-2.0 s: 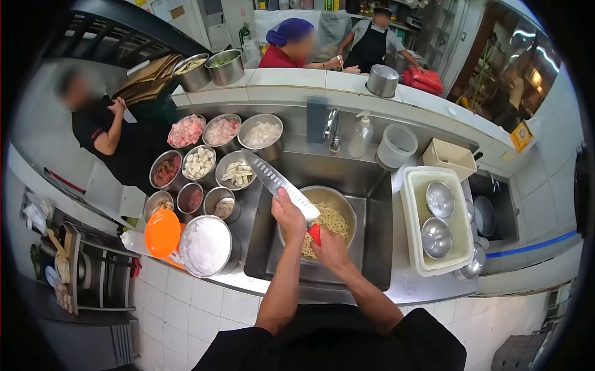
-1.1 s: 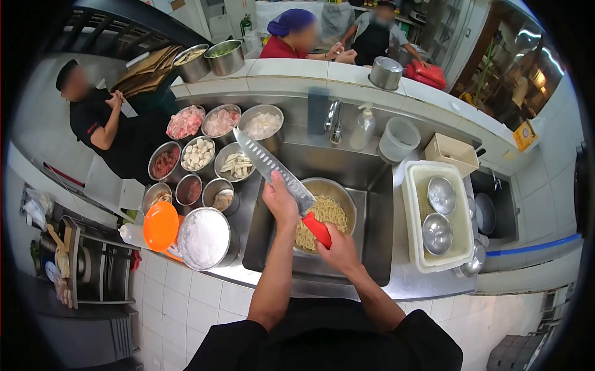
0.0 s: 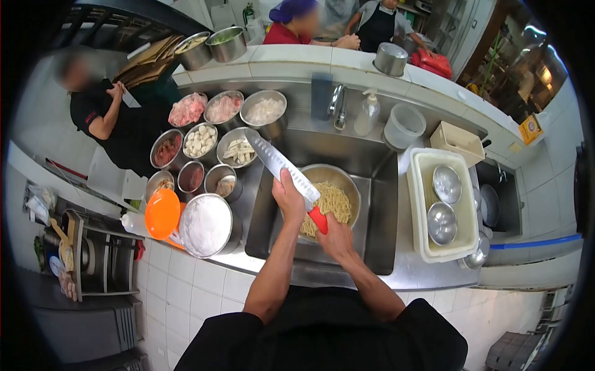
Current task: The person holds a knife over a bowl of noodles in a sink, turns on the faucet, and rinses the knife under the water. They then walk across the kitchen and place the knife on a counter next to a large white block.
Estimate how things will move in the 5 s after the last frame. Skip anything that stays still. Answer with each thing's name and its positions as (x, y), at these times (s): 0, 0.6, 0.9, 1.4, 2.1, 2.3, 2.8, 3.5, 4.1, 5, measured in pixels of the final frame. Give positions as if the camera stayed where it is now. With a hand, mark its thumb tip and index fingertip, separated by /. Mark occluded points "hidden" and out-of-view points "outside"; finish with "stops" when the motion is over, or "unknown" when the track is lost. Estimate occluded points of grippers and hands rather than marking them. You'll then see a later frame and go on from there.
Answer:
chef's knife with red handle: (291, 179) (300, 175) (312, 183) (309, 194) (311, 209) (310, 211) (313, 204) (288, 187) (285, 173) (278, 195)
left hand: (283, 170)/(293, 171) (300, 162)/(303, 168) (318, 173)/(317, 183) (310, 186)/(309, 192) (311, 200)/(312, 209) (310, 202)/(313, 212) (316, 196)/(316, 207) (284, 180)/(289, 188) (282, 167)/(287, 174) (277, 187)/(280, 196)
right hand: (319, 228)/(327, 219) (327, 216)/(335, 208) (331, 215)/(337, 213) (333, 216)/(336, 217) (336, 229)/(337, 230) (334, 231)/(335, 230) (332, 231)/(335, 227) (330, 144)/(332, 121) (314, 166)/(312, 168) (326, 232)/(325, 236)

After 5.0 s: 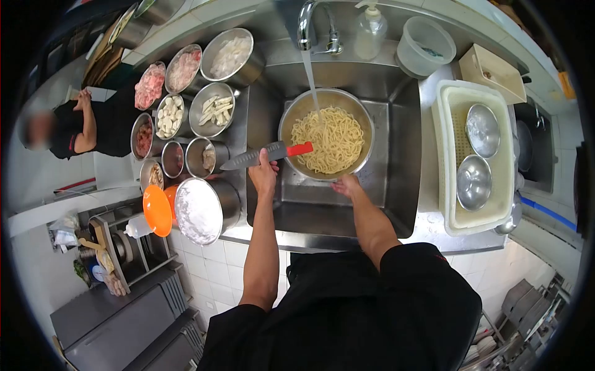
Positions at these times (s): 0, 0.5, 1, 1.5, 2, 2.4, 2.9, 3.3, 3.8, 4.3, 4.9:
chef's knife with red handle: (268, 155) (271, 153) (272, 147) (291, 125) (315, 108) (337, 117) (343, 132) (319, 113) (324, 104) (310, 104) (314, 112)
small steel bowl: (473, 183) (473, 183) (473, 183) (473, 183) (473, 183) (473, 183) (473, 183) (473, 183) (475, 184) (474, 189) (467, 208)
left hand: (264, 148)/(272, 154) (268, 147)/(276, 156) (268, 141)/(278, 152) (287, 119)/(295, 131) (314, 102)/(314, 115) (331, 98)/(329, 109) (344, 122)/(345, 125) (325, 113)/(320, 111) (321, 103)/(320, 98) (312, 103)/(319, 96) (311, 111)/(314, 107)
right hand: (339, 175)/(339, 178) (325, 118)/(328, 117) (307, 109)/(310, 116) (331, 121)/(329, 117) (346, 140)/(349, 131) (355, 158)/(359, 151) (348, 170)/(361, 164) (473, 219)/(475, 205) (461, 225)/(465, 215) (480, 216)/(480, 211) (484, 227)/(489, 208)

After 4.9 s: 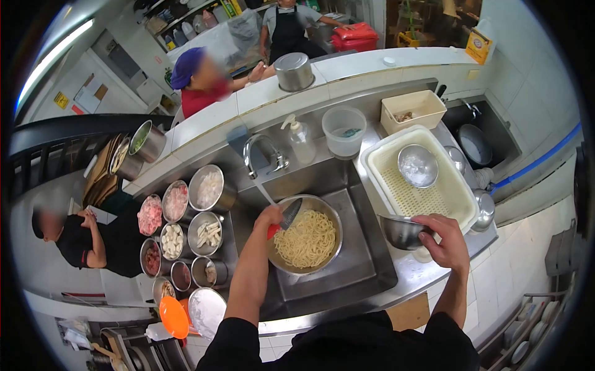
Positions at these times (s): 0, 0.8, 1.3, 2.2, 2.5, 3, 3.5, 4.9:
chef's knife with red handle: (284, 219) (272, 262) (273, 276) (278, 270) (279, 268) (293, 268) (307, 266) (307, 266)
small steel bowl: (405, 232) (316, 226) (308, 235) (300, 231) stops
left hand: (281, 219)/(283, 215) (270, 261)/(265, 255) (271, 271)/(266, 265) (277, 268)/(269, 262) (277, 266)/(269, 260) (289, 267)/(285, 264) (314, 266)/(316, 264) (308, 259)/(314, 269)
right hand: (423, 236)/(416, 220) (315, 212)/(309, 212) (316, 224)/(315, 225) (307, 226)/(312, 222) (311, 211)/(313, 207) (329, 238)/(334, 237) (338, 282)/(339, 275) (328, 287)/(338, 279)

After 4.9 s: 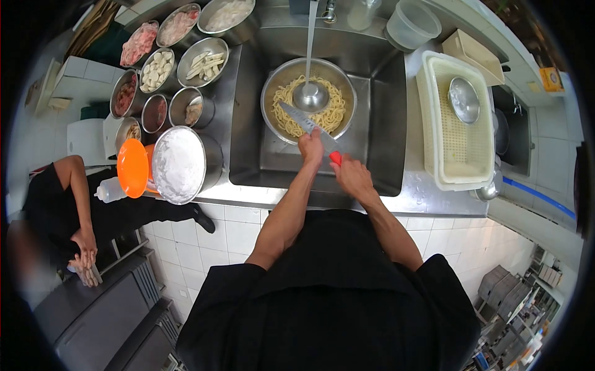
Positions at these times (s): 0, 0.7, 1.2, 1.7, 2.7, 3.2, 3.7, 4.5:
chef's knife with red handle: (314, 133) (317, 138) (334, 155) (331, 147) (335, 143) (332, 142) (326, 137) (326, 133)
left hand: (316, 126)/(318, 140) (318, 132)/(322, 143) (342, 153)/(351, 157) (337, 146)/(347, 150) (327, 143)/(337, 144) (331, 142)/(338, 147) (326, 140)/(334, 147) (337, 153)/(358, 142)
right hand: (333, 166)/(345, 161) (341, 169)/(350, 165) (380, 166)/(380, 152) (380, 166)/(378, 150) (390, 167)/(399, 151) (383, 167)/(388, 152) (372, 172)/(372, 154) (368, 169)/(374, 154)

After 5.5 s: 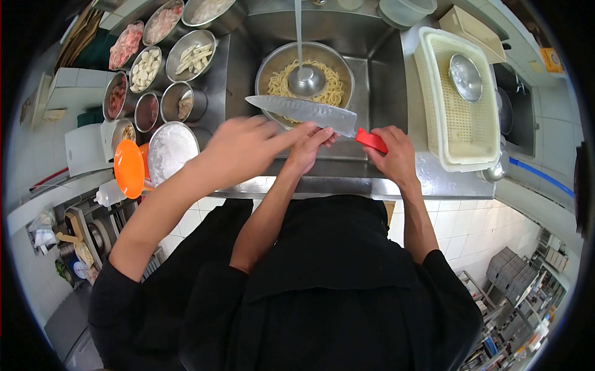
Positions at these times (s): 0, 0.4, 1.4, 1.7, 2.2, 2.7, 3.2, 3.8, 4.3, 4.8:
chef's knife with red handle: (321, 117) (323, 119) (345, 141) (344, 140) (316, 137) (311, 130) (307, 129) (304, 128) (302, 129) (307, 124)
left hand: (331, 133)/(337, 127) (340, 133)/(345, 130) (337, 150)/(345, 137) (335, 147)/(344, 137) (316, 135)/(326, 132) (314, 124)/(324, 133) (310, 125)/(319, 129) (305, 124)/(314, 123) (303, 123)/(316, 133) (314, 123)/(324, 131)
right hand: (369, 149)/(375, 134) (376, 146)/(377, 131) (384, 142)/(385, 134) (383, 142)/(383, 132) (374, 148)/(377, 132) (364, 153)/(371, 137) (359, 154)/(365, 137) (355, 154)/(362, 135) (354, 148)/(361, 132) (359, 141)/(366, 123)

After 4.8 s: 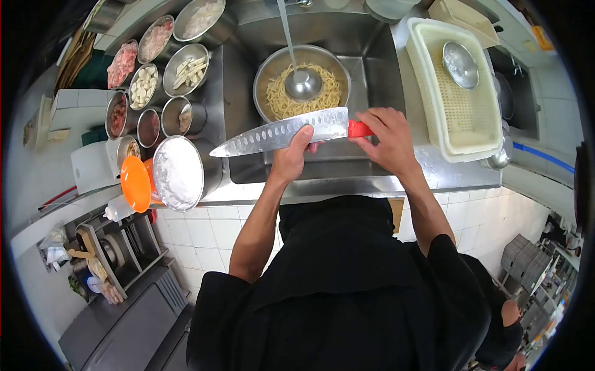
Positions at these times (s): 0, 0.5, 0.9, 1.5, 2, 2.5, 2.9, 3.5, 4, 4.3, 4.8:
chef's knife with red handle: (302, 128) (296, 126) (305, 123) (311, 127) (312, 131) (307, 128) (304, 127) (306, 118) (311, 117) stops
left hand: (308, 126)/(320, 133) (300, 120)/(312, 132) (305, 121)/(318, 134) (314, 129)/(318, 141) (310, 130)/(318, 143) (306, 125)/(315, 138) (308, 127)/(313, 137) (311, 125)/(316, 133) (283, 111)/(291, 122) stops

